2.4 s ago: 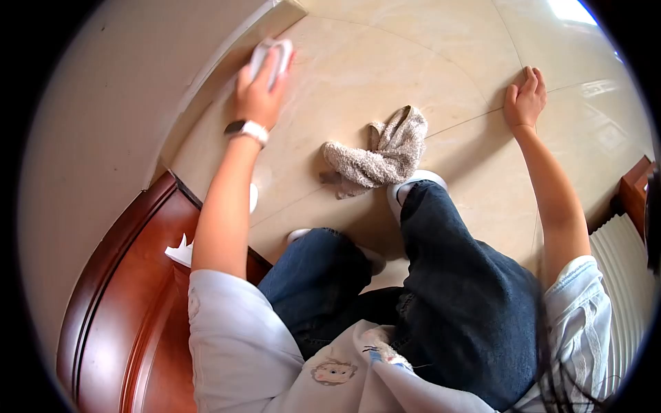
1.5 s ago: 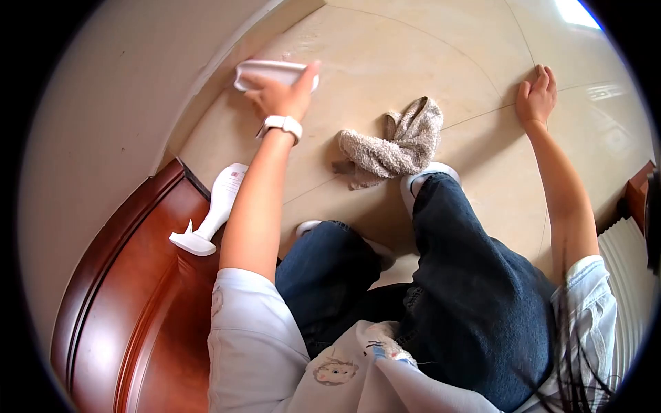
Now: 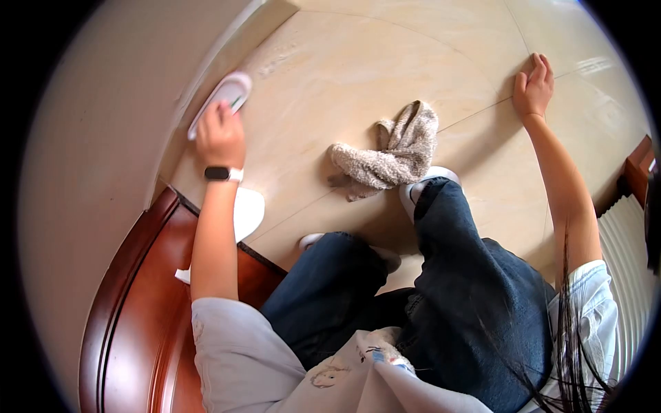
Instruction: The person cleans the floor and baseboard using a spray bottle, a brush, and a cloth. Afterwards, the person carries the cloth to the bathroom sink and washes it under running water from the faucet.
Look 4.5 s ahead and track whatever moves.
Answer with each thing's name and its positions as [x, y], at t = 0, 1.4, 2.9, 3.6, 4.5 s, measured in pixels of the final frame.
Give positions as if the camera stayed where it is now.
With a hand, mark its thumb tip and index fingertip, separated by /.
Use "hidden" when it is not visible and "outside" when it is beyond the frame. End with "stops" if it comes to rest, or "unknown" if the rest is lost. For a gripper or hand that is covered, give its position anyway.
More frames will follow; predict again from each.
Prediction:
white scrub brush with red bristles: [220, 104] [244, 79] [260, 59] [300, 72] [314, 212]
gray-beige cleaning cloth: [389, 155] [389, 155] [389, 155] [389, 155] [328, 205]
left hand: [233, 112]/[226, 102] [259, 86]/[251, 79] [274, 67]/[271, 73] [309, 94]/[306, 83] [293, 219]/[300, 214]
right hand: [523, 69]/[534, 52] [523, 70]/[535, 54] outside [373, 243]/[347, 240] [344, 198]/[312, 166]

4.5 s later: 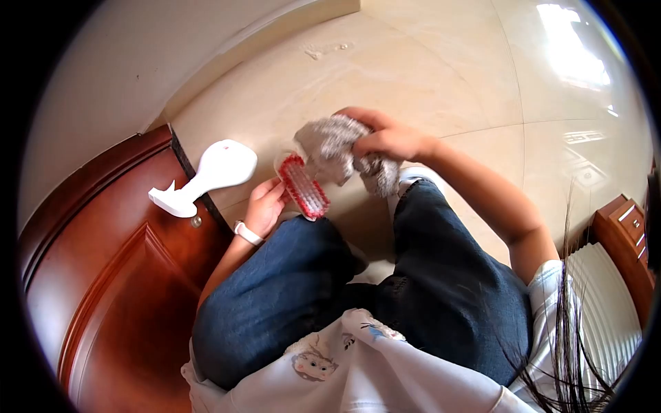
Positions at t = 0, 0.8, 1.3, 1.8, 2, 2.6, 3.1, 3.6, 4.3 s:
gray-beige cleaning cloth: [341, 148] [274, 140] [235, 119] [253, 117] [291, 107] [306, 102] [342, 86] [363, 69] [284, 77]
left hand: [283, 183]/[291, 181] [247, 108]/[250, 112] [205, 100]/[207, 102] [227, 87]/[216, 85] [270, 67]/[257, 57] [284, 65]/[267, 49] [344, 41]/[335, 22] [419, 79]/[439, 72] [303, 54]/[317, 36]
right hand: [356, 147]/[332, 119] [298, 115]/[301, 93] [511, 122]/[527, 125] stops

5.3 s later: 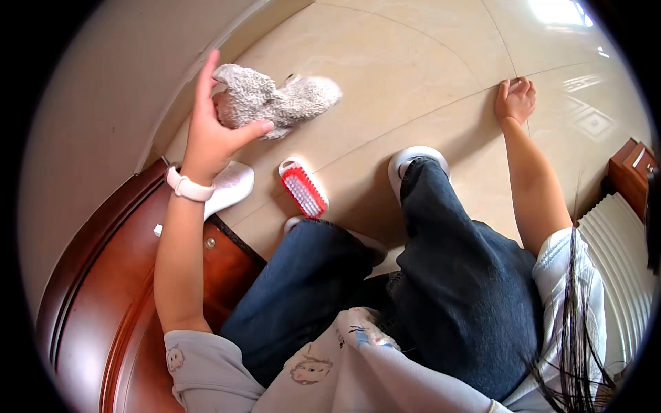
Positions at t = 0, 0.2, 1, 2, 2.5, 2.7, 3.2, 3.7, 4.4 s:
gray-beige cleaning cloth: [273, 100] [280, 104] [221, 113] [359, 11] [302, 59] [298, 37] [412, 81] [317, 157] [273, 223]
left hand: [262, 116]/[221, 57] [253, 117]/[242, 64] [209, 109]/[188, 115] [365, 9]/[352, 5] [288, 47]/[279, 53] [307, 33]/[277, 37] [423, 97]/[439, 78] [319, 165]/[310, 137] [255, 211]/[262, 196]
right hand: [505, 80]/[521, 77] [506, 79]/[522, 76] [504, 79]/[521, 76] [505, 82]/[519, 72] [505, 82]/[519, 72] [505, 82]/[519, 71] [504, 81]/[518, 72] [502, 80]/[517, 71] [345, 174]/[344, 161]

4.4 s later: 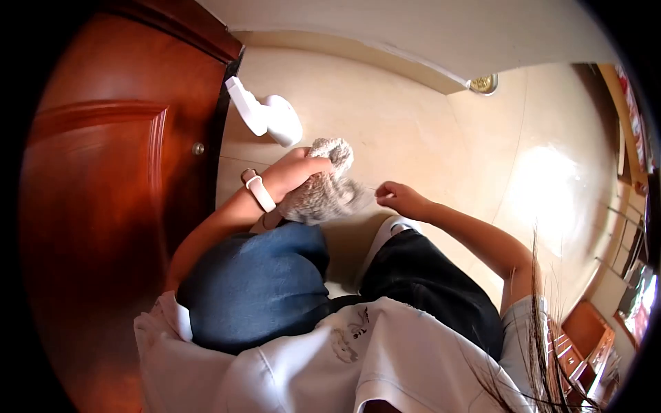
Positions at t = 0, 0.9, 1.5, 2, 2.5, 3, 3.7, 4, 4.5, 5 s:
gray-beige cleaning cloth: [322, 186] [244, 156] [256, 169] [276, 162] [280, 147] [282, 148] hidden hidden hidden [180, 43]
white spray bottle: [272, 116] [270, 119] [251, 129] [265, 121] [239, 48] [218, 22] [380, 95] [384, 106] [387, 109] [389, 105]
left hand: [326, 164]/[330, 160] [272, 124]/[265, 94] [268, 143]/[265, 125] [285, 158]/[266, 132] [289, 157]/[274, 136] [291, 157]/[276, 136] unknown
right hand: [382, 200]/[379, 192] [287, 138]/[279, 110] [267, 144]/[239, 110] [267, 135]/[253, 116] [220, 45]/[199, 27] [178, 1]/outside [362, 90]/[344, 71] [374, 94]/[357, 74] [386, 93]/[370, 73] [390, 97]/[377, 74]

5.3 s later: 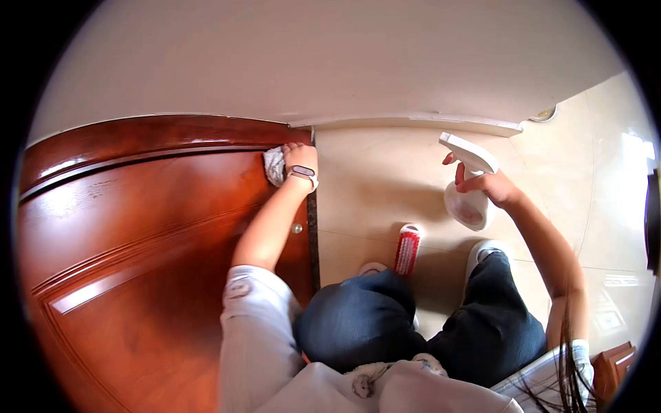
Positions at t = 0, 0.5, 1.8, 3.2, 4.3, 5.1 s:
gray-beige cleaning cloth: [279, 164] [296, 159] [341, 361] [371, 335] [416, 353] [428, 352]
white spray bottle: [469, 192] [445, 203] [353, 250] [335, 322] [343, 317] [359, 341]
left hand: [308, 154]/[303, 153] [319, 153]/[314, 152] [344, 363]/[333, 355] [373, 327]/[364, 327] [418, 346]/[406, 349] [432, 344]/[419, 349]
right hand: [463, 189]/[449, 163] [439, 212]/[423, 189] [343, 261]/[318, 241] [333, 343]/[326, 342] [349, 325]/[346, 328] [371, 359]/[370, 361]

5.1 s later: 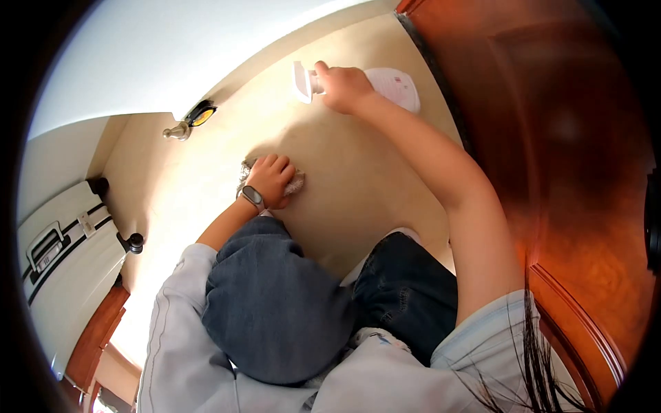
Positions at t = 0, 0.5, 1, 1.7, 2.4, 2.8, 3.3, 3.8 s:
white scrub brush with red bristles: [464, 219] [464, 219] [464, 219] [464, 219] [464, 219] [464, 219] [466, 218] [458, 193]
gray-beige cleaning cloth: [273, 178] [271, 177] [273, 177] [274, 177] [273, 176] [272, 177] [253, 168] [270, 176]
white spray bottle: [370, 88] [402, 80] [384, 74] [417, 74] [374, 84] [328, 162] [319, 166] [319, 166]
left hand: [284, 194]/[289, 172] [283, 195]/[289, 171] [284, 195]/[290, 171] [283, 195]/[291, 171] [282, 195]/[290, 171] [283, 192]/[290, 171] [284, 180]/[285, 167] [282, 190]/[286, 171]
right hand: [332, 87]/[324, 75] [368, 68]/[367, 57] [343, 66]/[342, 56] [382, 55]/[389, 45] [337, 79]/[333, 60] [321, 172]/[340, 123] [452, 227]/[484, 216] [454, 178]/[467, 157]

